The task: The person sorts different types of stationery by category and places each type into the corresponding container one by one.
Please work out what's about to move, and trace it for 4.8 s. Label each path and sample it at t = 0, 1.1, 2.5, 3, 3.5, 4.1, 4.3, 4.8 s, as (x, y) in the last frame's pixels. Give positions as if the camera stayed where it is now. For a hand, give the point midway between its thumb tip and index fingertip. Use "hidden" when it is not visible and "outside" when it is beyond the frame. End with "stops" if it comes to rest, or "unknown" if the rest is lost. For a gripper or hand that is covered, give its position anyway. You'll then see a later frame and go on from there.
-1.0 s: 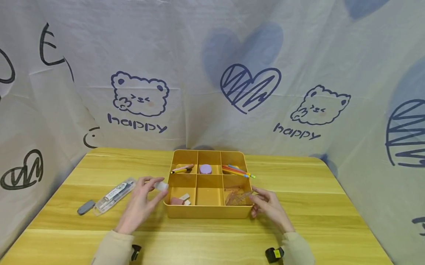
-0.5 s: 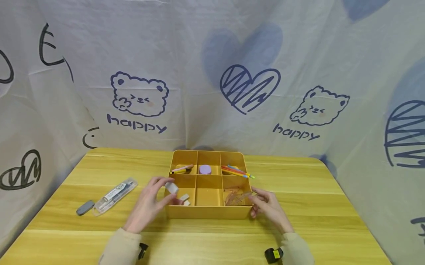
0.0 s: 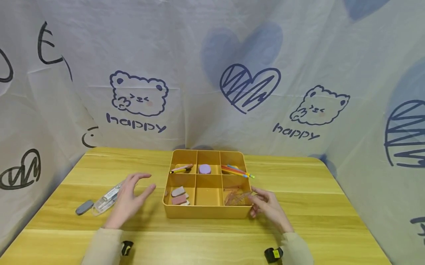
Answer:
dark gray eraser: (84, 208) (88, 206) (86, 211) (87, 211) (86, 208) (99, 196) (109, 191) (131, 184)
left hand: (155, 179) (105, 198) (92, 204) (95, 206) (92, 199) (106, 187) (116, 184) (137, 178)

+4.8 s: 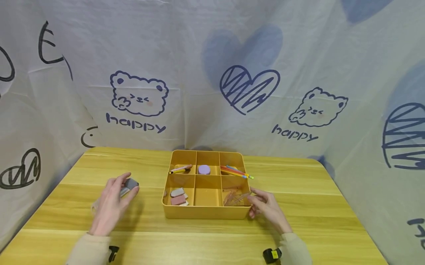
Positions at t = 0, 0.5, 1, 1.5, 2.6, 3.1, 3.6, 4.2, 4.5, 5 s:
dark gray eraser: (131, 184) (150, 184) (167, 189) (174, 192) (171, 203) stops
clear plastic compass case: (122, 192) (122, 192) (122, 192) (122, 192) (122, 192) (113, 194) (124, 192) (128, 193) (131, 192) (135, 192)
left hand: (137, 178) (155, 180) (171, 184) (178, 187) (147, 186) (134, 188) (128, 190) (132, 192) (135, 192) (140, 193)

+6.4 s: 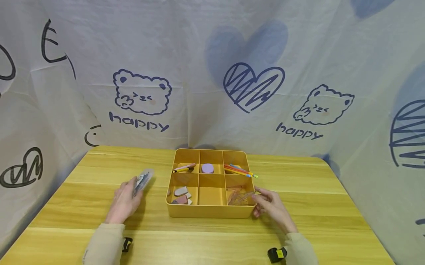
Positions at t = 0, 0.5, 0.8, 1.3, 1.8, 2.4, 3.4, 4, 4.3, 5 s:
clear plastic compass case: (141, 183) (139, 177) (139, 174) (141, 170) (151, 169) (166, 172) (186, 184) (196, 192) (198, 193) (203, 196)
left hand: (142, 181) (140, 174) (139, 171) (141, 167) (152, 168) (164, 172) (184, 182) (194, 189) (197, 191) (202, 194)

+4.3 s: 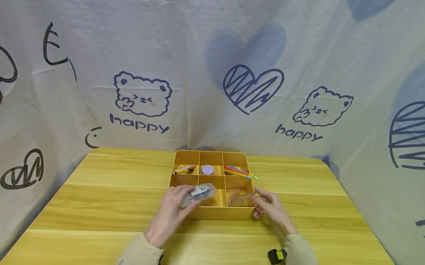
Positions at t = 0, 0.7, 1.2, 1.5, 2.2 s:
clear plastic compass case: (198, 194) (203, 197) (205, 199) stops

